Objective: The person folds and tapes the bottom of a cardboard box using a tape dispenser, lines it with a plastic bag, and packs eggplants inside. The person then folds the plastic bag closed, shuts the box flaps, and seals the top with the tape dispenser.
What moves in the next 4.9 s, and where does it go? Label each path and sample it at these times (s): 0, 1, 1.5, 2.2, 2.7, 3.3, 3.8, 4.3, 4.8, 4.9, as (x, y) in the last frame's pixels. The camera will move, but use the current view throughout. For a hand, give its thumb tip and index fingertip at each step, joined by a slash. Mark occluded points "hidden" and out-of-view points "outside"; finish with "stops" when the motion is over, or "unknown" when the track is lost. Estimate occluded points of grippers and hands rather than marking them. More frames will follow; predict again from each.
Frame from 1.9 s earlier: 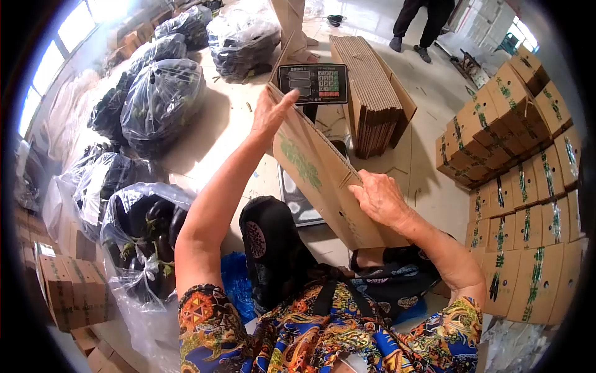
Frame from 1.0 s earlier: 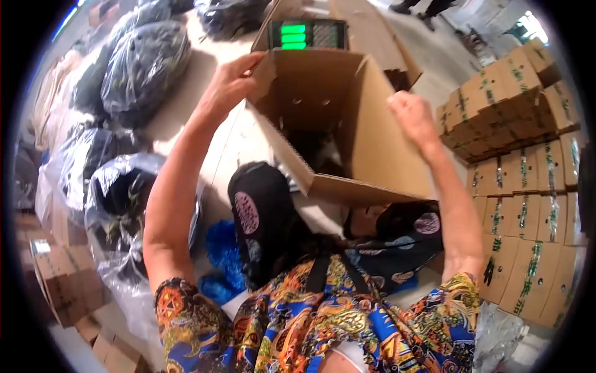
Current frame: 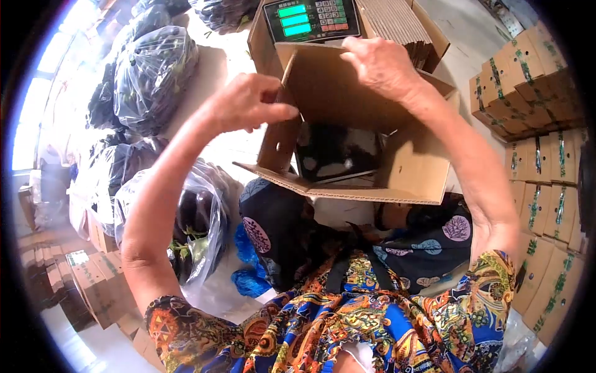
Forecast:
brown cardboard box: (346, 131) (341, 129) (351, 132) (350, 123) (348, 130) (337, 122) (339, 107) (350, 105) (341, 91) (341, 91)
yellow tape dispenser: hidden hidden hidden hidden (464, 188) (418, 208) (478, 212) (528, 170) (565, 204) (570, 214)
blue plastic bag: hidden hidden hidden hidden (453, 248) (453, 248) (450, 230) (472, 173) (500, 176) (482, 176)
left hand: (293, 111)/(268, 110) (195, 122)/(236, 92) (279, 82)/(271, 82) (302, 72)/(305, 70) (301, 66)/(299, 64) (280, 56)/(280, 56) (281, 54)/(285, 52) (299, 52)/(300, 47) (504, 214)/(519, 150) (504, 223)/(493, 209)
right hand: (344, 55)/(353, 53) (330, 138)/(307, 106) (375, 90)/(379, 74) (399, 100)/(407, 76) (445, 98)/(438, 82) (416, 220)/(428, 217) (495, 216)/(484, 208) (525, 172)/(531, 168) (573, 221)/(577, 203) (578, 231)/(582, 215)

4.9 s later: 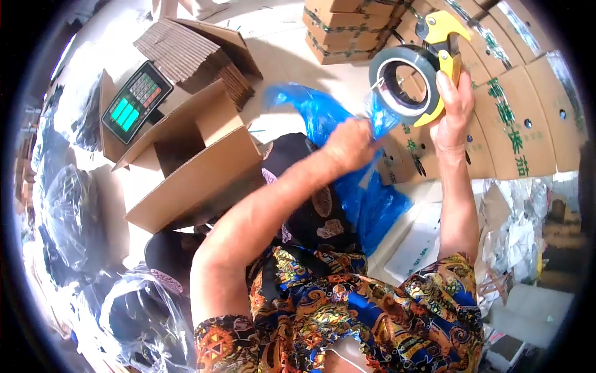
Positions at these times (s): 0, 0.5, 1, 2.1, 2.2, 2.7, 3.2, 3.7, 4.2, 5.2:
brown cardboard box: (191, 159) (191, 159) (200, 166) (204, 177) (203, 177) (192, 185) (153, 216) (153, 216) (153, 216) (164, 212)
yellow tape dispenser: (417, 73) (369, 49) (172, 102) (200, 102) (173, 97) (116, 176) (121, 184) (120, 189) (129, 196) (139, 195)
blue plastic bag: (335, 126) (306, 145) stops
left hand: (381, 142)/(362, 141) (293, 223)/(303, 194) (127, 189)/(111, 170) (131, 169)/(133, 165) (131, 167)/(134, 164) (130, 169)/(132, 166) (102, 177)/(129, 172) (113, 178)/(121, 182) (109, 228)/(113, 232) (177, 206)/(178, 210)
right hand: (444, 73)/(442, 56) (416, 42)/(388, 33) (201, 71)/(208, 76) (237, 70)/(231, 79) (220, 62)/(211, 72) (154, 172)/(143, 141) (160, 182)/(142, 149) (157, 184)/(136, 155) (160, 191)/(144, 165) (164, 193)/(148, 170)

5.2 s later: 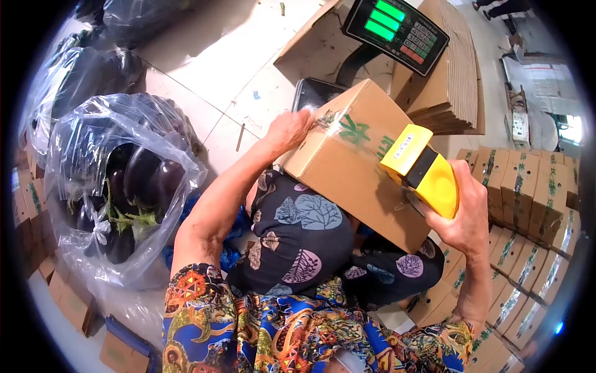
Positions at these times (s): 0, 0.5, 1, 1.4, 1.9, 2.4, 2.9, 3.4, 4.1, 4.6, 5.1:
brown cardboard box: (359, 163) (361, 161) (436, 211) (463, 241) (490, 247) (466, 232) (458, 207) (422, 195) (438, 206) (431, 186) (434, 174)
yellow tape dispenser: (419, 173) (420, 173) (447, 199) (456, 227) (426, 225) (415, 215) (395, 185) (384, 184) (384, 184) (384, 184) (404, 194)
blue plastic bag: (439, 234) (439, 234) (439, 234) (439, 234) (439, 234) (439, 234) (439, 234) (407, 237) (362, 233) stops
left hand: (311, 122)/(303, 122) (322, 107)/(322, 105) (383, 97)/(379, 85) (389, 103)/(385, 84) (390, 102)/(386, 85) (380, 97)/(378, 83) (393, 95)/(384, 75) (391, 89)/(376, 69) (394, 90)/(381, 70) (372, 69)/(358, 54) (359, 57)/(344, 42)
right hand: (426, 203)/(442, 170) (426, 206)/(441, 170) (443, 225)/(462, 197) (449, 242)/(465, 225) (416, 235)/(435, 220) (416, 227)/(424, 218) (402, 182)/(392, 181) (361, 239)/(382, 243) (382, 242)/(391, 235) (387, 203)/(388, 205) (405, 193)/(410, 196)

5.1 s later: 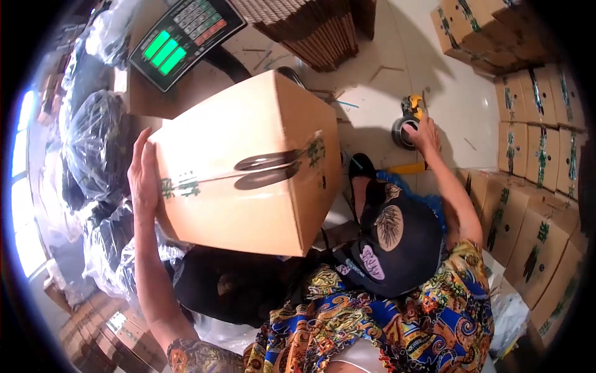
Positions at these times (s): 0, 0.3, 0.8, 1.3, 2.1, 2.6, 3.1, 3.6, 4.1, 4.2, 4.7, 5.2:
brown cardboard box: (244, 166) (234, 163) (206, 165) (255, 150) (225, 219) (200, 236) (245, 208) (273, 182) (303, 223) stops
blue plastic bag: (410, 191) (410, 191) (410, 191) (410, 191) (410, 191) (410, 191) (410, 191) (410, 191) (410, 191) (410, 191) (403, 212) (431, 250)
left hand: (147, 144)/(149, 132) (146, 146)/(146, 131) (141, 149)/(151, 132) (197, 145)/(202, 134) (154, 215)/(162, 186) (169, 205)/(177, 169) (186, 189)/(189, 166) (224, 177)/(230, 170) (212, 198)/(220, 196) (193, 194)/(199, 188) (187, 196)/(195, 183) (419, 303)/(453, 272)
right hand: (407, 122)/(420, 118) (334, 90)/(332, 77) (296, 78)/(283, 89) (335, 109)/(322, 113) (336, 108)/(324, 102) (262, 276)/(250, 278) (299, 152)/(312, 132) (315, 143)/(311, 139) (459, 226)/(455, 209) (470, 209)/(466, 209) (412, 235)/(414, 239) (481, 254)/(476, 247)

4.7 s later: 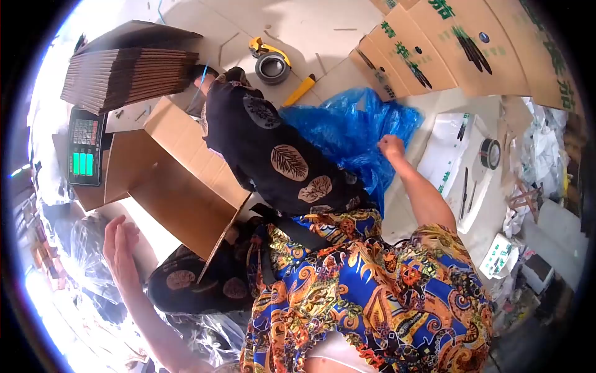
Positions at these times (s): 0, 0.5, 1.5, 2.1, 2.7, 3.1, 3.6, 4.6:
blue plastic bag: (354, 131) (354, 133) (73, 155) (158, 186) (185, 190) (182, 181) (162, 168) (181, 170)
left hand: (117, 226)/(124, 218) (300, 177)/(274, 103) unknown
right hand: (377, 143)/(382, 145) (391, 77)/(380, 76) (129, 197)/(127, 211) (163, 158)/(171, 156) (117, 183)/(115, 175) (145, 229)/(121, 219) (220, 108)/(201, 90) (132, 150)/(113, 160)

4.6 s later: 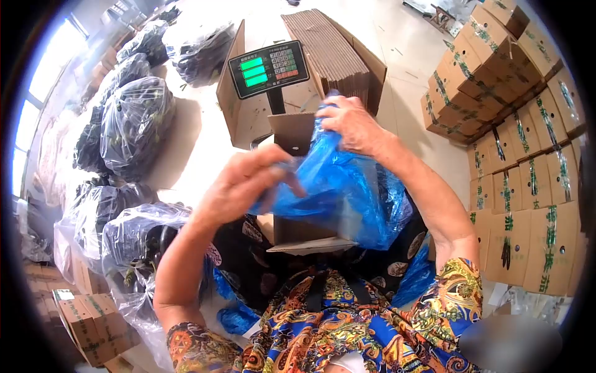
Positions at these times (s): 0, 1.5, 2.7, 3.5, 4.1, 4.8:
brown cardboard box: (307, 191) (307, 191) (307, 191) (311, 190) (295, 176) (300, 165)
blue plastic bag: (340, 186) (306, 162) (313, 185) (313, 190) (298, 174) (300, 165)
open clear bag of eggplants: (142, 252) (142, 252) (142, 252) (142, 252) (142, 252) (137, 279)
left hand: (280, 166)/(293, 170) (305, 223)/(312, 154) (266, 286)/(266, 277) (269, 199)/(255, 187) (219, 210)/(217, 199) (147, 327)/(147, 325)
right hand: (338, 138)/(320, 121) (345, 198)/(351, 134) (363, 247)/(355, 234) (335, 190)/(360, 158) (306, 192)/(313, 185) (298, 209)/(298, 202)

